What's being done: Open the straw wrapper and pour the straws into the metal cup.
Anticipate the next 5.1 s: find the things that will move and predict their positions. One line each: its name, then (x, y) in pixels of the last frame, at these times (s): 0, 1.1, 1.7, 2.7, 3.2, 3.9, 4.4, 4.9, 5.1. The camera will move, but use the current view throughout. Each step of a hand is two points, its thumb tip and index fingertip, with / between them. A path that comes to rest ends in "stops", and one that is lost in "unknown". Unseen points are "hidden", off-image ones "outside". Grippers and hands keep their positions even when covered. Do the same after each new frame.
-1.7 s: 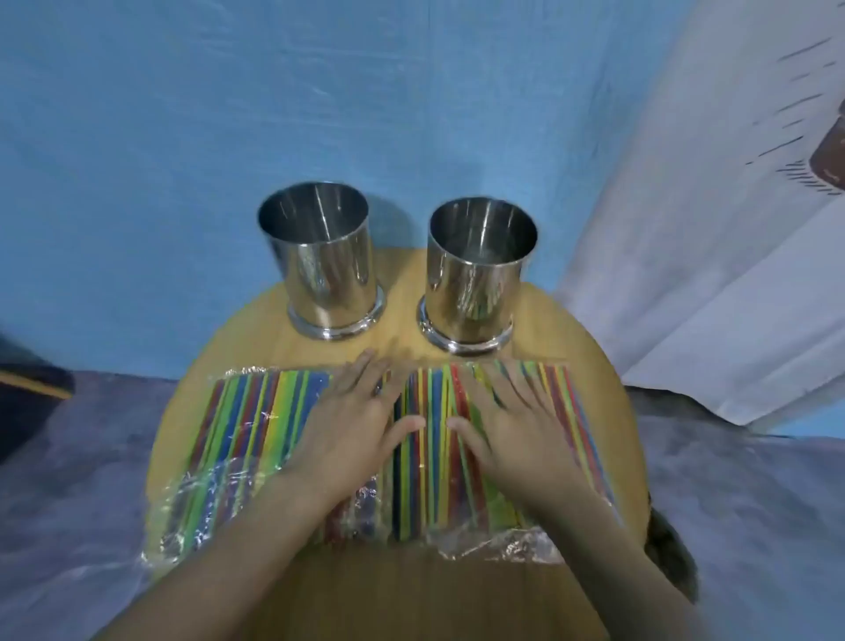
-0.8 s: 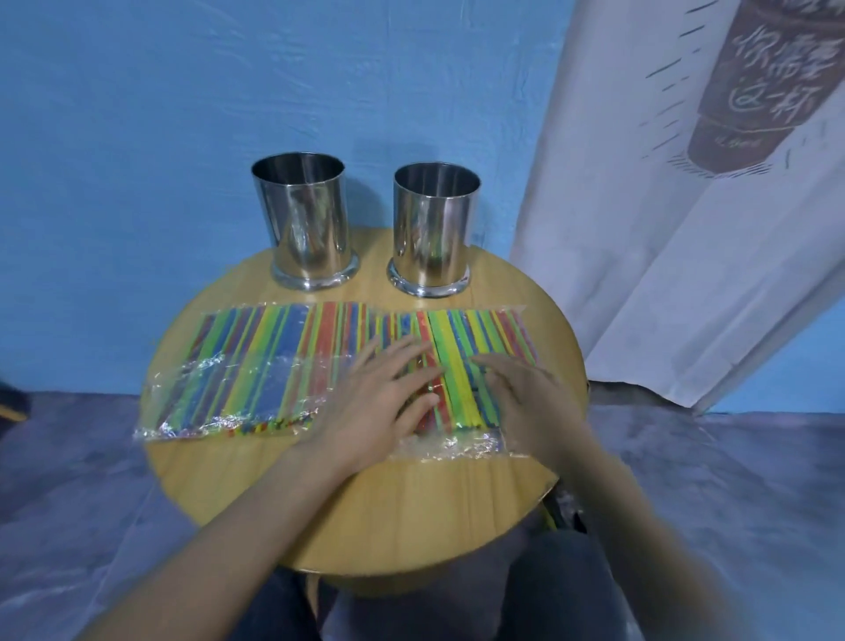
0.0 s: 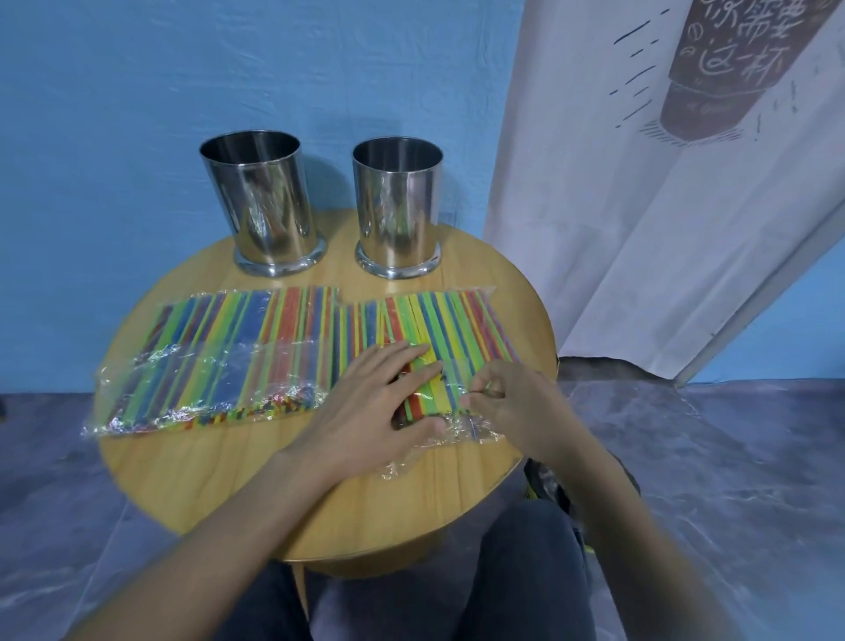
bundle of colorful straws: (425, 354) (419, 348) (425, 351) (415, 348) (409, 330) (411, 362) (412, 341) (408, 338) (408, 333)
clear plastic straw wrapper: (428, 373) (421, 372) (429, 375) (417, 388) (409, 298) (412, 323) (405, 306) (419, 347) (417, 342)
left hand: (448, 417)/(443, 355) (426, 397)/(426, 349) (454, 468)/(455, 399) (377, 407)/(401, 339) (373, 276)/(388, 279) (409, 352)/(353, 278) (370, 304)/(377, 275) (419, 394)/(395, 318) (421, 366)/(389, 293)
right hand: (459, 394)/(474, 397) (447, 376)/(448, 391) (475, 415)/(476, 410) (454, 399)/(439, 348) (436, 313)/(442, 321) (472, 296)/(421, 299) (385, 342)/(402, 298) (370, 388)/(397, 344) (387, 375)/(394, 354)

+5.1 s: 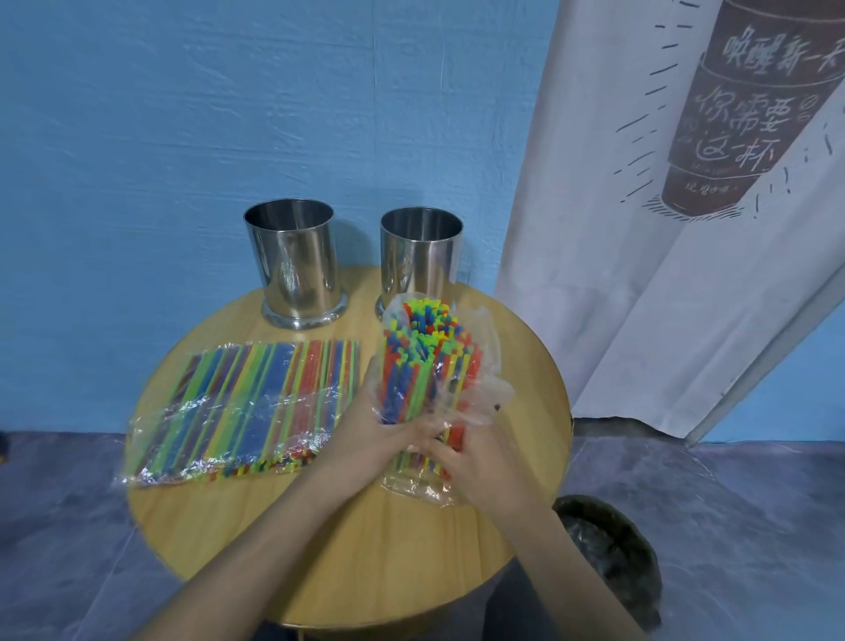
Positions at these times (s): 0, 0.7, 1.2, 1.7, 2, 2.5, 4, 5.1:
bundle of colorful straws: (426, 390) (425, 396) (437, 381) (448, 379) (456, 375) (444, 355) (447, 248) (441, 252)
clear plastic straw wrapper: (436, 399) (429, 390) (447, 399) (443, 406) (447, 414) (443, 361) (452, 199) (450, 198)
left hand: (446, 428)/(416, 356) (420, 401)/(409, 340) (462, 416)/(434, 356) (425, 377)/(419, 358) (411, 387)/(432, 393) (420, 358)/(440, 363) (432, 165)/(461, 205) (417, 189)/(445, 244)
right hand: (412, 434)/(417, 413) (452, 403)/(447, 381) (475, 399)/(467, 403) (430, 410)/(439, 389) (430, 414)/(441, 389) (448, 356)/(447, 341) (445, 188)/(470, 218) (428, 162)/(452, 218)

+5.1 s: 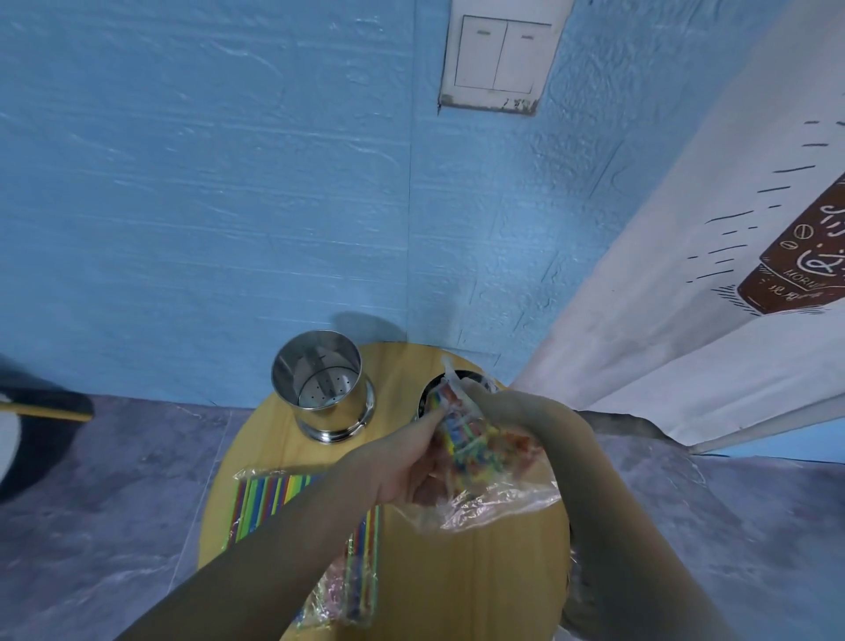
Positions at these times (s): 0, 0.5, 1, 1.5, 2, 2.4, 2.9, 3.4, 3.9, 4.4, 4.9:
clear plastic straw wrapper: (478, 465) (489, 490) (506, 583) (486, 568) (486, 545) (488, 550) (506, 562) stops
bundle of colorful straws: (297, 529) (297, 529) (297, 529) (297, 529) (297, 529) (297, 529) (297, 529) (319, 542) (324, 562) (320, 573) (317, 559)
clear plastic straw wrapper: (297, 534) (297, 534) (297, 534) (297, 534) (297, 534) (297, 534) (297, 534) (321, 551) (325, 570) (321, 579) (318, 564)
left hand: (447, 395)/(471, 462) (451, 407)/(477, 460) (463, 514)/(465, 525) (453, 532)/(429, 524) (483, 560)/(478, 521) (456, 591)/(452, 552) (380, 613)/(386, 591) (309, 640)/(296, 595) (327, 628)/(324, 578) outside/(328, 582) (328, 612)/(322, 557)
right hand: (462, 376)/(482, 403) (493, 388)/(511, 416) (522, 498)/(519, 501) (519, 496)/(516, 515) (503, 547)/(508, 508) (481, 561)/(482, 532) (471, 578)/(463, 547) (349, 618)/(344, 585) (343, 624)/(355, 621) (339, 622)/(349, 639) (355, 617)/(361, 625)

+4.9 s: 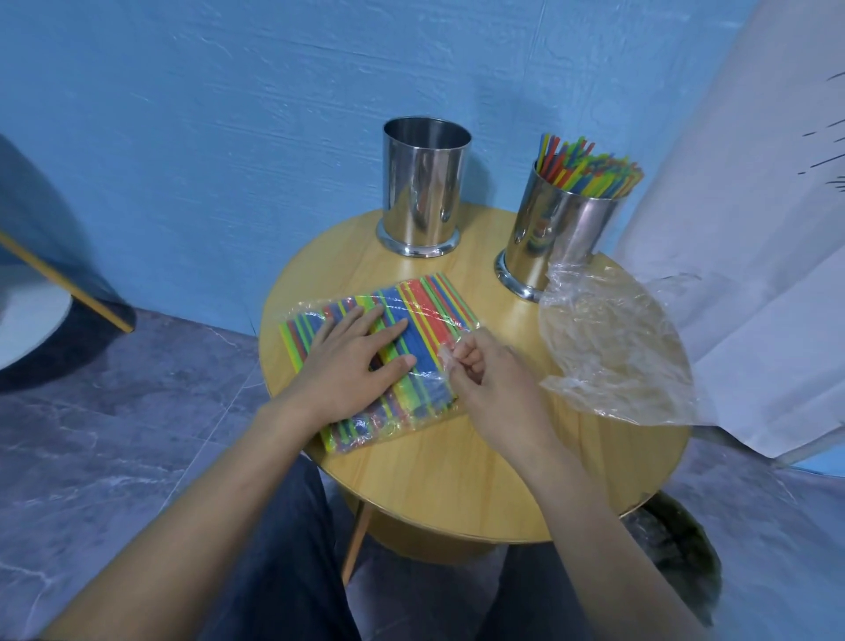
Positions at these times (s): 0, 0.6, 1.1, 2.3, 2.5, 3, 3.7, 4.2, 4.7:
bundle of colorful straws: (385, 359) (393, 352) (391, 353) (409, 358) (409, 332) (426, 336) (461, 333) (464, 334) (447, 327)
clear plastic straw wrapper: (385, 365) (404, 377) (400, 378) (415, 405) (415, 321) (434, 295) (469, 293) (453, 300) (443, 309)
left hand: (413, 354)/(406, 316) (411, 424)/(416, 377) (370, 465)/(373, 372) (381, 363)/(376, 326) (381, 292)/(391, 307) (355, 269)/(430, 284) (421, 287)/(443, 277) (448, 344)/(434, 326) (477, 368)/(479, 293)
right hand: (446, 358)/(455, 364) (477, 431)/(501, 446) (488, 418)/(479, 366) (440, 365)/(432, 354) (433, 333)/(438, 319) (481, 279)/(458, 299) (445, 334)/(460, 305) (432, 354)/(463, 310) (428, 382)/(447, 338)

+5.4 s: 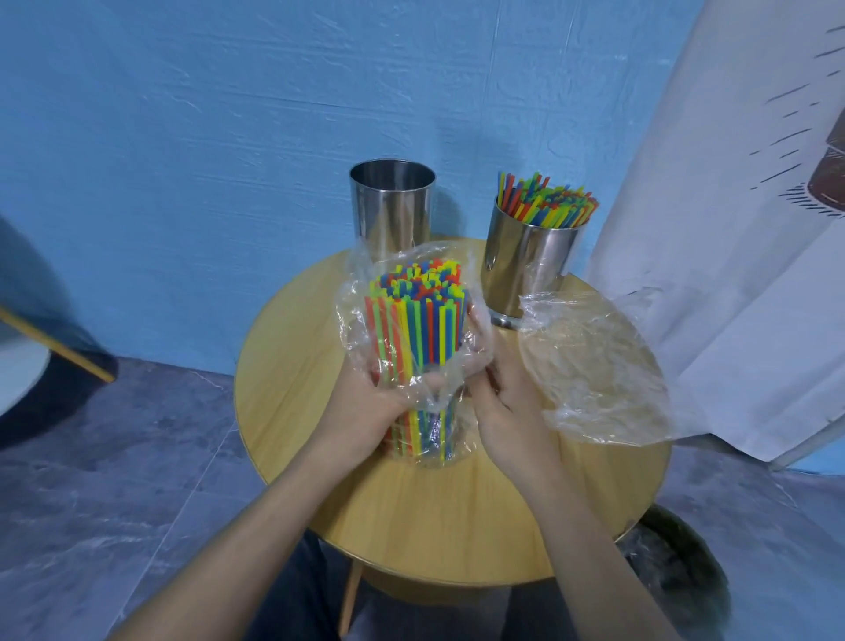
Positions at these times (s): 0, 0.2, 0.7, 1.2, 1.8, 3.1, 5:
bundle of colorful straws: (419, 354) (430, 344) (432, 351) (441, 363) (437, 353) (420, 176) (420, 183)
clear plastic straw wrapper: (417, 354) (433, 355) (424, 385) (418, 385) (422, 387) (422, 154) (431, 194)
left hand: (450, 386)/(435, 340) (453, 381)/(443, 339) (448, 402)/(447, 343) (390, 355)/(432, 380) (405, 360)/(429, 345) (407, 103)/(397, 132) (415, 142)/(427, 193)
right hand: (462, 348)/(456, 311) (467, 383)/(460, 350) (441, 390)/(440, 369) (409, 382)/(430, 347) (406, 372)/(430, 334) (406, 117)/(435, 137) (427, 136)/(443, 204)

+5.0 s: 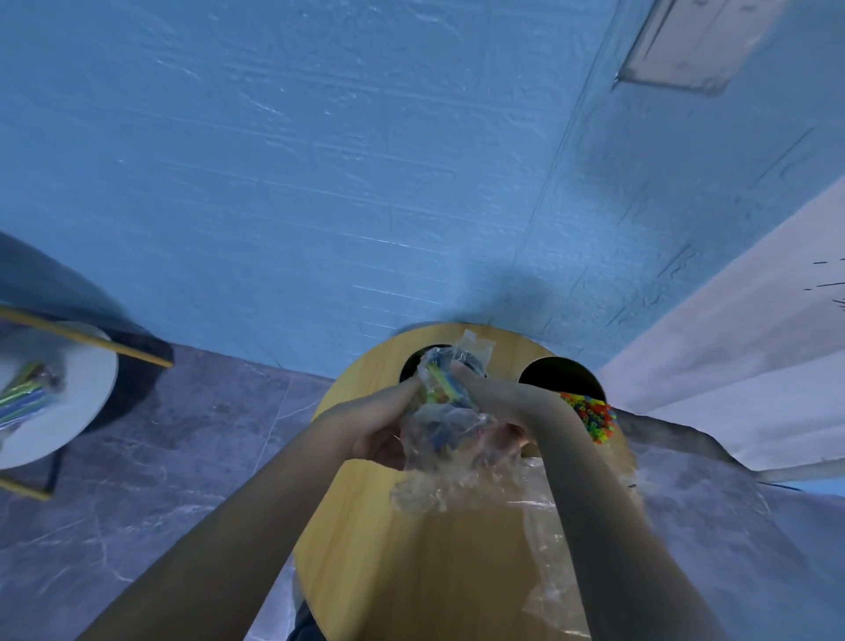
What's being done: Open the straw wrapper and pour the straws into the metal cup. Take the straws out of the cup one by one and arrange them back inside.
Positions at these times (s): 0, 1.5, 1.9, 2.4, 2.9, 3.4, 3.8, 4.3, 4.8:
clear plastic straw wrapper: (557, 549) (557, 549) (557, 549) (606, 534) (599, 531) (618, 545) stops
bundle of colorful straws: (444, 390) (444, 408) (444, 408) (444, 408) (444, 408) (444, 408) (444, 408) (444, 406) (430, 507)
clear plastic straw wrapper: (452, 439) (497, 548) (545, 541) (566, 513) (562, 504) (577, 545) stops
shiny metal cup: (425, 370) (425, 370) (425, 370) (425, 370) (425, 370) (425, 370) (425, 370) (440, 375) (429, 446)
left hand: (439, 375)/(448, 435) (461, 522)/(442, 486) (525, 543)/(499, 495) (569, 549)/(575, 510) (547, 556)/(552, 516) (503, 568)/(507, 521) (422, 517)/(424, 488) (416, 443)/(396, 406) (407, 525)/(382, 475)
right hand: (451, 366)/(464, 400) (556, 537)/(559, 510) (610, 574)/(640, 543) (605, 526)/(618, 502) (578, 556)/(570, 527) (547, 556)/(543, 532) (468, 525)/(471, 497) (466, 452)/(481, 418) (450, 525)/(460, 501)

